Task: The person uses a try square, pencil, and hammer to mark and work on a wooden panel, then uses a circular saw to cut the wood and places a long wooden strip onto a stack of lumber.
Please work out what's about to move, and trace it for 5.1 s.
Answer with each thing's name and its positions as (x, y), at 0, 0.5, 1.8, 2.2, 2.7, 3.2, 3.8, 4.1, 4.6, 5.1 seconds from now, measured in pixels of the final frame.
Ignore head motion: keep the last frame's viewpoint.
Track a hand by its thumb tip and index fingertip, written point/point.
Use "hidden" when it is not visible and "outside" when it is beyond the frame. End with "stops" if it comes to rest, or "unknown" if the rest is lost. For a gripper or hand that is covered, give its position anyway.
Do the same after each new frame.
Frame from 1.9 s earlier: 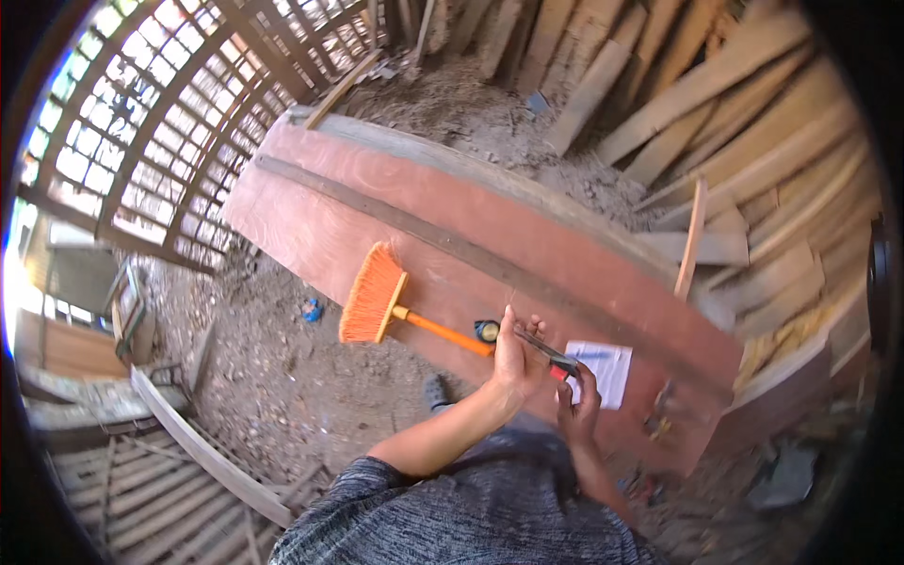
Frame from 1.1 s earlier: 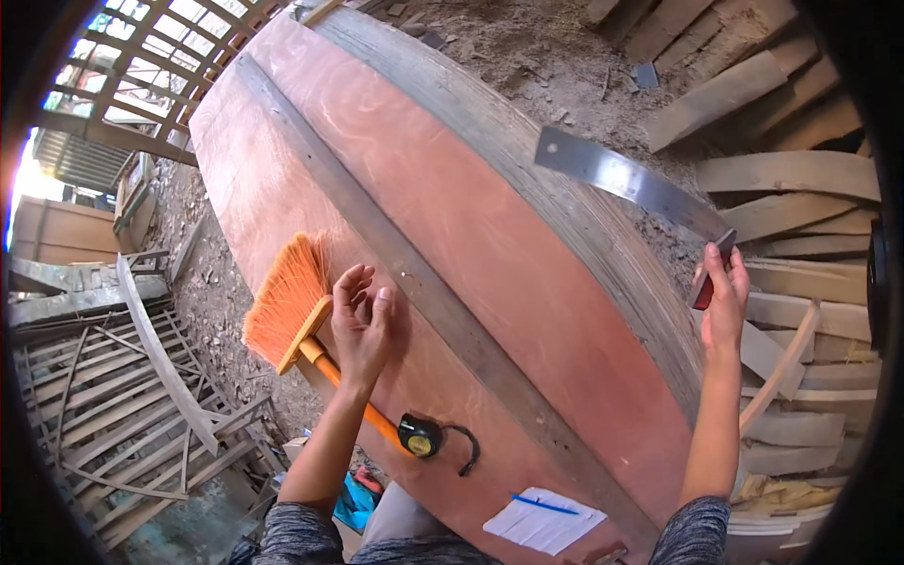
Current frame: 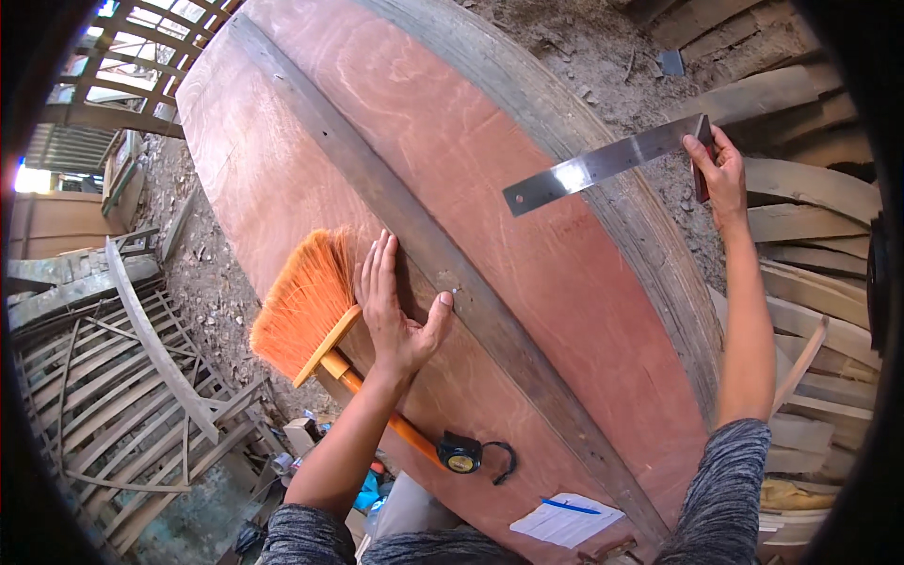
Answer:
steel try square with red handle: (621, 157) (573, 183) (567, 174) (561, 176) stops
left hand: (445, 294)/(391, 237) (469, 325)/(399, 240) (467, 324)/(407, 242) unknown
right hand: (685, 136)/(685, 134) (637, 141)/(640, 133) (625, 141)/(635, 126) (624, 143)/(633, 129) (620, 144)/(636, 122) (622, 143)/(630, 131) stops

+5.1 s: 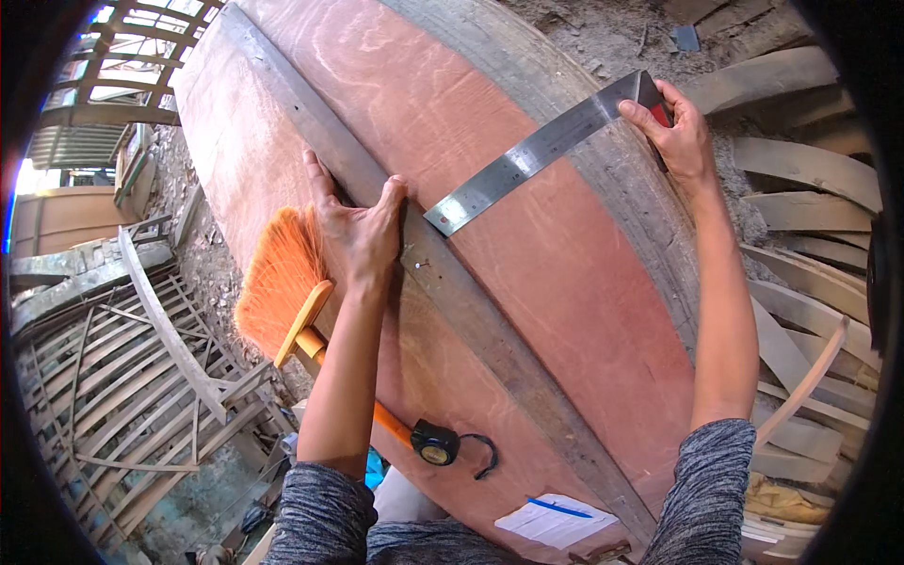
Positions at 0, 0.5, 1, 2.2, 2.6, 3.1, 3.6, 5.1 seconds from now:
steel try square with red handle: (549, 144) (552, 143) (551, 146) (569, 166) (567, 165) (565, 164) (563, 160) (531, 483)
left hand: (397, 175)/(311, 148) (408, 177)/(325, 154) (405, 180)/(325, 152) (403, 187)/(329, 154) (399, 188)/(326, 153) (404, 185)/(325, 151) (404, 181)/(332, 147) (411, 168)/(340, 138)
right hand: (624, 103)/(630, 97) (625, 102)/(632, 94) (625, 105)/(630, 96) (628, 106)/(639, 101) (628, 108)/(638, 104) (628, 106)/(638, 102) (626, 105)/(636, 99) (559, 538)/(567, 532)

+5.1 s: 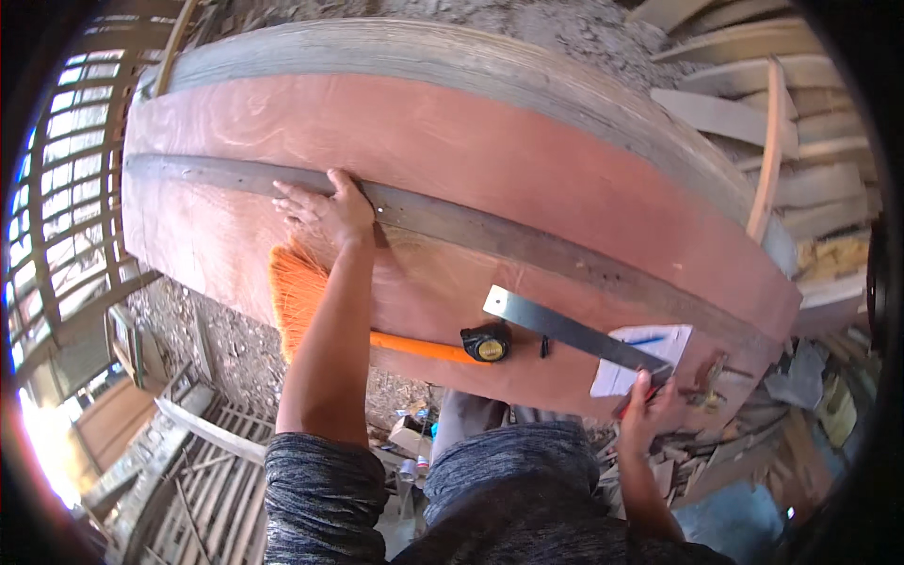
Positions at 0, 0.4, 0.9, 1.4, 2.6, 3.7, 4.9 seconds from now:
steel try square with red handle: (586, 339) (547, 343) (553, 341) (542, 342) stops
claw hammer with wooden handle: (713, 376) (713, 376) (713, 376) (713, 376) (397, 229) (429, 206) (655, 391)
right hand: (644, 372)/(650, 366) (571, 393)/(586, 391) (567, 404)/(603, 383) (726, 381)/(732, 367) (428, 248)/(416, 213) (454, 213)/(448, 188) (662, 404)/(664, 387)

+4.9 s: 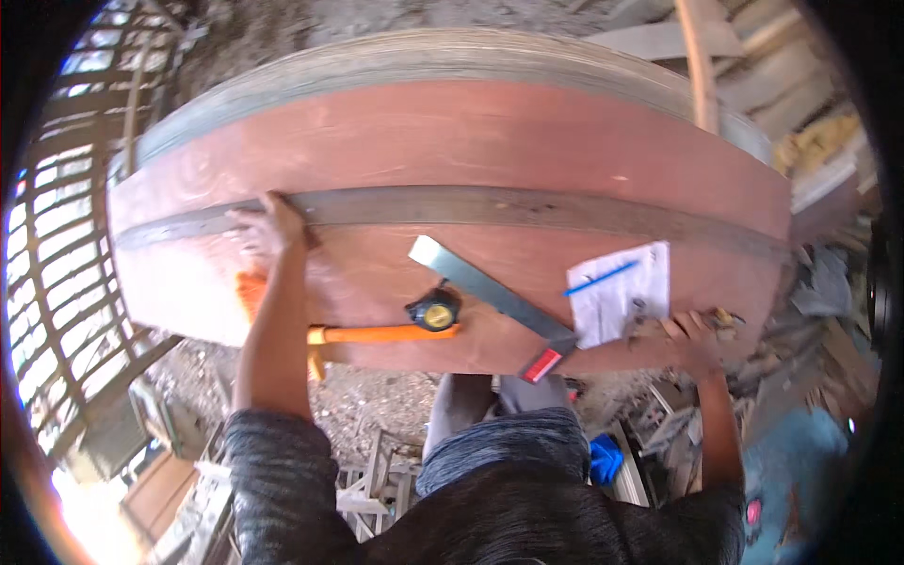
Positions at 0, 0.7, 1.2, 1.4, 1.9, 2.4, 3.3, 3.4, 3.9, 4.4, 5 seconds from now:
steel try square with red handle: (504, 301) (516, 299) (537, 290) (589, 327) (286, 66) (202, 105) (224, 130) (225, 130) (221, 135) (217, 135) (214, 136)
claw hammer with wooden handle: (655, 326) (632, 326) (632, 326) (632, 326) (632, 326) (632, 326) (632, 326) (632, 326) (632, 326) hidden hidden
left hand: (262, 190)/(231, 216) (285, 186)/(242, 209) (244, 226)/(233, 224) (206, 276)/(205, 247) (152, 222)/(147, 252) (152, 215)/(137, 249) (154, 219)/(137, 247) stops
right hand: (672, 342)/(667, 322) (575, 350)/(619, 328) (585, 352)/(609, 349) (619, 391)/(638, 388) (358, 69)/(387, 26) (193, 74)/(189, 52) (199, 91)/(188, 78) (201, 90)/(190, 77) (192, 97)/(185, 82) stops

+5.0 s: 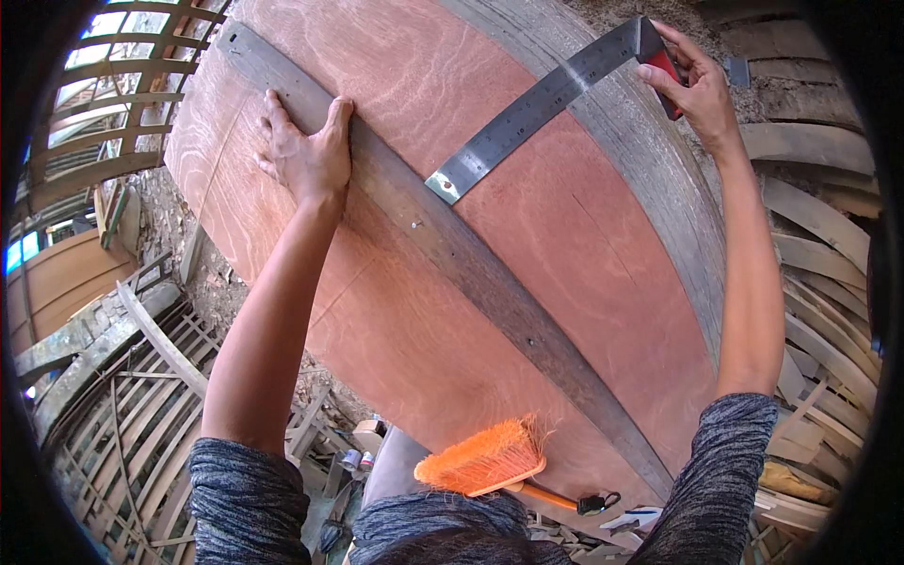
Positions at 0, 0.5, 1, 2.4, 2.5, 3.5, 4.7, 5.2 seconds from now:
steel try square with red handle: (551, 96) (556, 105) (560, 112) (559, 109) (559, 109) (561, 106) (591, 90) (554, 397)
right hand: (642, 71)/(647, 26) (643, 70)/(651, 25) (644, 73)/(651, 28) (645, 72)/(651, 27) (646, 73)/(652, 27) (645, 72)/(651, 24) (686, 79)/(689, 41) (616, 439)/(650, 418)

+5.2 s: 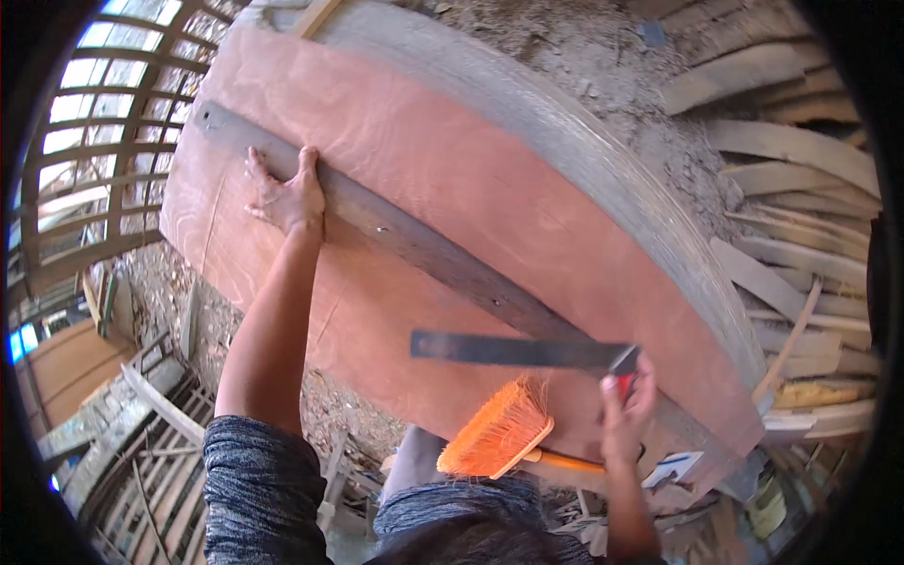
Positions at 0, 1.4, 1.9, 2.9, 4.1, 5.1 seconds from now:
steel try square with red handle: (540, 353) (505, 358) stops
claw hammer with wooden handle: hidden hidden hidden (456, 187) (612, 238) (652, 296)
left hand: (312, 146)/(249, 150) (315, 140)/(264, 139) (319, 137)/(253, 143) (320, 140)/(258, 145) (321, 141)/(254, 146) (299, 128)/(263, 129)
right hand: (609, 377)/(638, 352) (664, 468)/(680, 466) (684, 501)/(707, 492) (433, 253)/(429, 217) (602, 278)/(604, 242) (642, 463)/(651, 457)

